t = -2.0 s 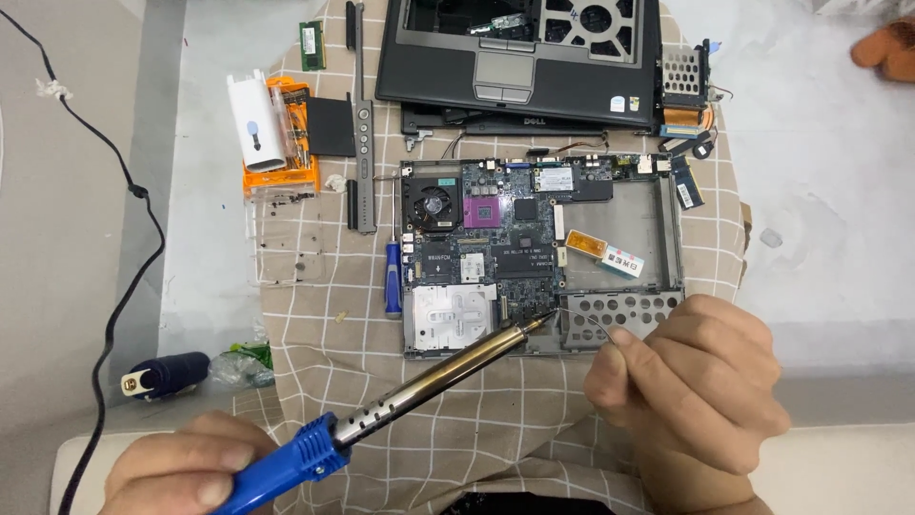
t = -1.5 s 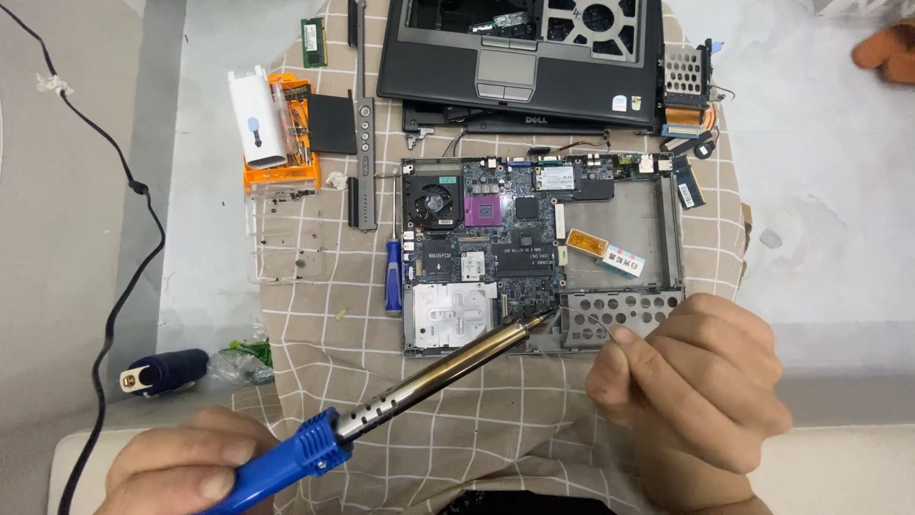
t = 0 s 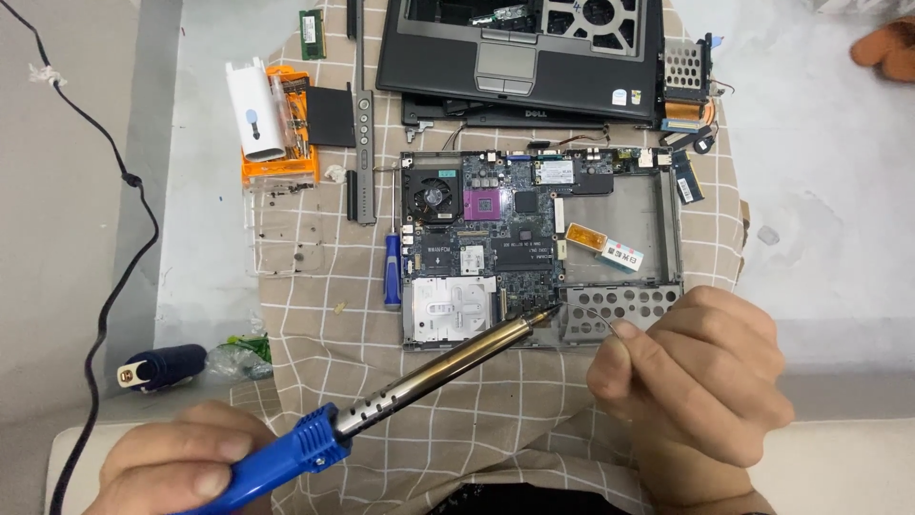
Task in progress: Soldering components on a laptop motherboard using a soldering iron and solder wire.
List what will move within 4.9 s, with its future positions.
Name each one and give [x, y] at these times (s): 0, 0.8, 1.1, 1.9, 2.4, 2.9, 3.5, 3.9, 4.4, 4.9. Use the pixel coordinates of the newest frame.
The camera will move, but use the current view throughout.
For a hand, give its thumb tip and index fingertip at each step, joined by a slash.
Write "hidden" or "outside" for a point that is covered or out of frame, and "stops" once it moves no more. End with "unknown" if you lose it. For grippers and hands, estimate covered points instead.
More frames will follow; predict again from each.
blue-handled soldering iron: [333, 431] [320, 398] [362, 317] [399, 286] [414, 276] stops
thin solder wire: [600, 316] [617, 300] [524, 240] [490, 243] stops
left hand: [252, 504]/[229, 475] [209, 443]/[212, 428] [289, 382]/[291, 346] [371, 321]/[369, 311] [391, 310]/[391, 299] stops
right hand: [615, 324]/[621, 339] [641, 319]/[646, 325] [535, 244]/[533, 252] [500, 239]/[507, 255] stops

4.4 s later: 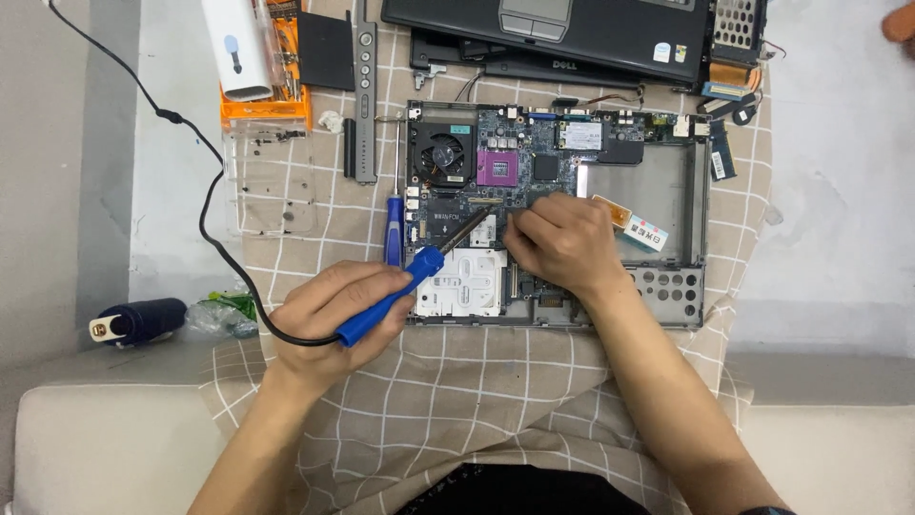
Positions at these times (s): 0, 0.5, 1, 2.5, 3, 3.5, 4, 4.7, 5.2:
blue-handled soldering iron: [433, 257] [434, 260] [433, 258] [404, 257] [253, 338] [310, 382] [322, 368] [324, 363] [326, 360]
thin solder wire: [506, 210] [507, 210] [508, 208] [579, 221] [649, 301] [647, 330] [634, 320] [631, 313] [629, 311]
left hand: [404, 297]/[405, 281] [406, 296]/[407, 279] [405, 298]/[406, 280] [348, 297]/[340, 275] [77, 392]/[127, 346] [131, 432]/[181, 383] [151, 413]/[196, 368] [162, 409]/[202, 362] [162, 412]/[207, 362]
right hand: [519, 210]/[529, 231] [520, 209]/[529, 230] [519, 210]/[528, 231] [590, 231]/[587, 237] [667, 316]/[667, 311] [670, 350]/[680, 341] [658, 338]/[669, 331] [657, 328]/[660, 328] [649, 328]/[655, 324]

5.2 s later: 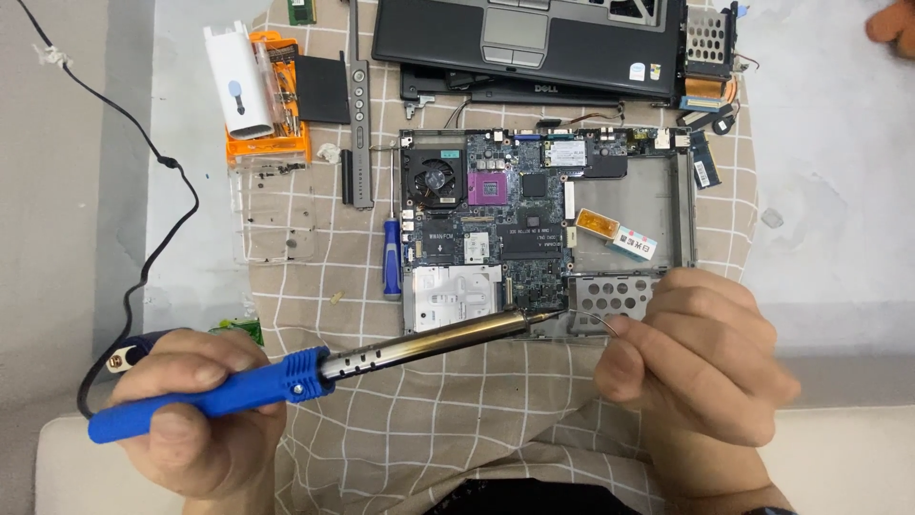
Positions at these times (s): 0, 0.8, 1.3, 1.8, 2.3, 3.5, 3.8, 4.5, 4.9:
blue-handled soldering iron: [319, 372] [328, 338] [333, 335] [363, 299] [384, 290] stops
thin solder wire: [595, 316] [579, 287] [578, 288] [573, 251] [557, 222] [545, 220] stops
left hand: [172, 420]/[212, 377] [191, 378]/[223, 341] [206, 374]/[234, 342] [270, 339]/[278, 312] [312, 345]/[307, 317] stops
right hand: [612, 331]/[619, 328] [594, 298]/[600, 303] [589, 299]/[595, 312] [575, 254]/[588, 268] [563, 222]/[564, 235] [552, 218]/[555, 234] stops

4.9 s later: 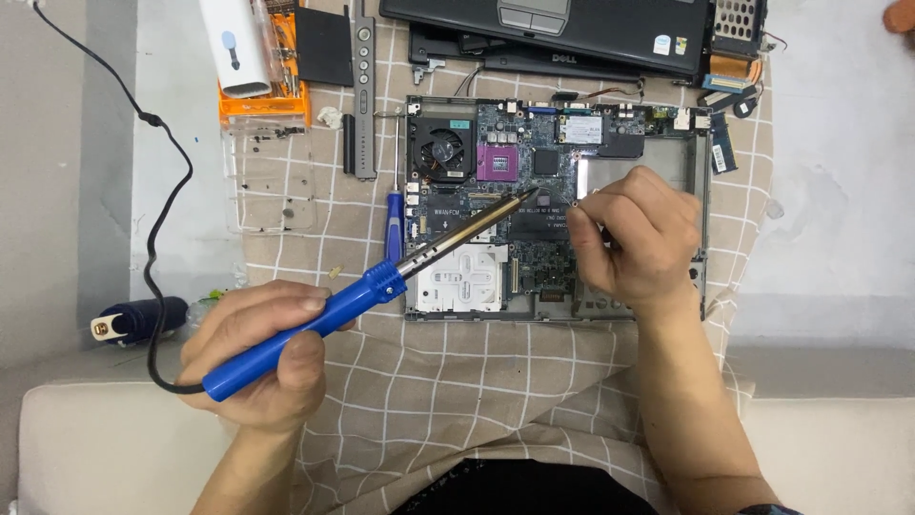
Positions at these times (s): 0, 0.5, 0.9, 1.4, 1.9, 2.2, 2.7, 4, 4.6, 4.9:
blue-handled soldering iron: [395, 276] [394, 276] [395, 273] [396, 244] [403, 246] [406, 247] [411, 244] [417, 244] [417, 244] [400, 245]
thin solder wire: [570, 202] [569, 200] [567, 202] [517, 209] [505, 209] [501, 207] [501, 206] [502, 204] [502, 205] [526, 208]
left hand: [312, 328]/[310, 301] [312, 330]/[308, 301] [318, 326]/[310, 300] [347, 269]/[342, 264] [364, 264]/[359, 262] [364, 264]/[363, 263] [371, 263]/[367, 260] [380, 260]/[375, 258] [378, 259]/[375, 258] [352, 265]/[349, 261]
right hand: [577, 199]/[579, 215] [575, 199]/[579, 214] [574, 199]/[576, 214] [530, 200]/[542, 216] [516, 202]/[530, 217] [513, 201]/[528, 216] [512, 201]/[527, 216] [513, 202]/[528, 216] [510, 203]/[526, 215] [539, 199]/[547, 216]

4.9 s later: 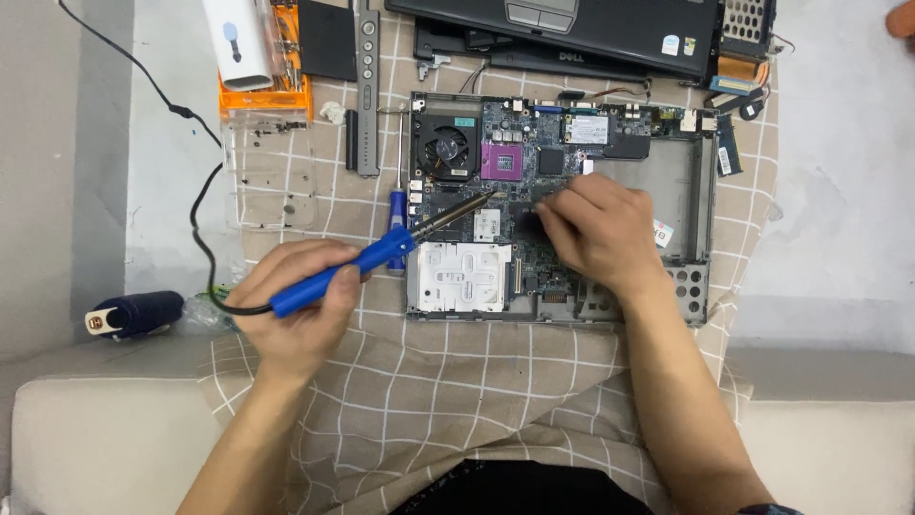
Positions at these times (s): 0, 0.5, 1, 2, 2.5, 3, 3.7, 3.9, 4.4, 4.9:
blue-handled soldering iron: [406, 239] [369, 250] [319, 271] [407, 218] [425, 220] [395, 215] [406, 219] [405, 216] [406, 216] [397, 225]
thin solder wire: [532, 203] hidden hidden [547, 183] [548, 184] [563, 195] stops
left hand: [358, 258]/[354, 254] [277, 279]/[282, 261] [194, 307]/[213, 284] [338, 248]/[336, 226] [367, 249]/[355, 230] [303, 218]/[313, 216] [316, 214]/[328, 213] [315, 212]/[328, 207] [316, 211]/[328, 209] [300, 218]/[317, 221]
right hand: [545, 195]/[554, 212] [663, 286]/[657, 297] [652, 301]/[648, 284] [565, 190]/[564, 185] [565, 191]/[564, 189] [581, 203]/[577, 206] [584, 211]/[578, 213] [583, 211]/[578, 213] [581, 209]/[577, 212] [589, 199]/[576, 208]

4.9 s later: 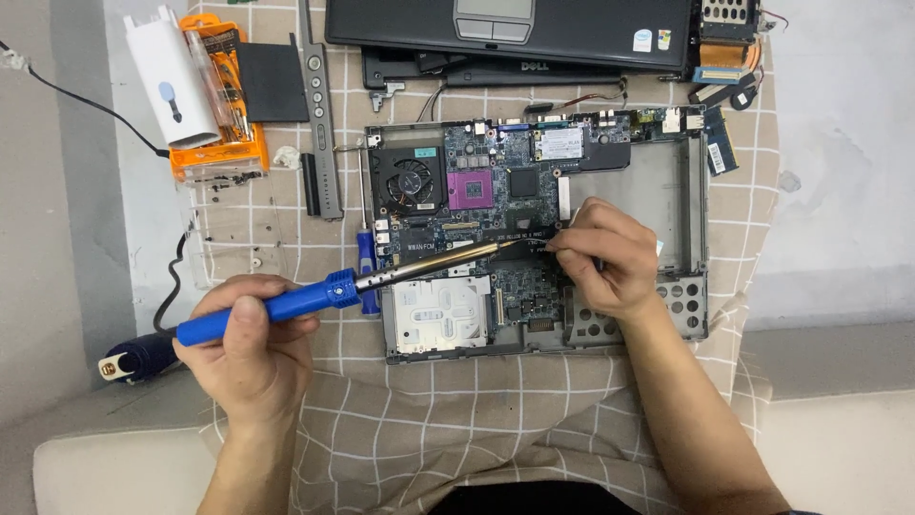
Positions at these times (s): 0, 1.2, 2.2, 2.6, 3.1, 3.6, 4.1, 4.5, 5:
blue-handled soldering iron: [353, 286] [352, 286] [353, 285] [334, 316] [361, 479] [372, 461] [362, 438] [190, 38] [185, 230]
thin solder wire: [538, 240] [535, 240] [535, 239] [554, 235] [631, 280] [630, 286] [675, 168] [732, 18] [867, 197]
left hand: [241, 301]/[266, 294] [244, 299]/[267, 292] [242, 301]/[265, 295] [233, 344]/[240, 336] outside/[258, 512] outside/[273, 506] outside outside/[17, 76] unknown
right hand: [559, 243]/[549, 249] [556, 242]/[546, 252] [556, 243]/[547, 250] [580, 251]/[569, 249] [630, 293]/[620, 284] [626, 299]/[612, 292] [642, 275]/[629, 272] [771, 39]/[716, 59] [914, 271]/[815, 249]

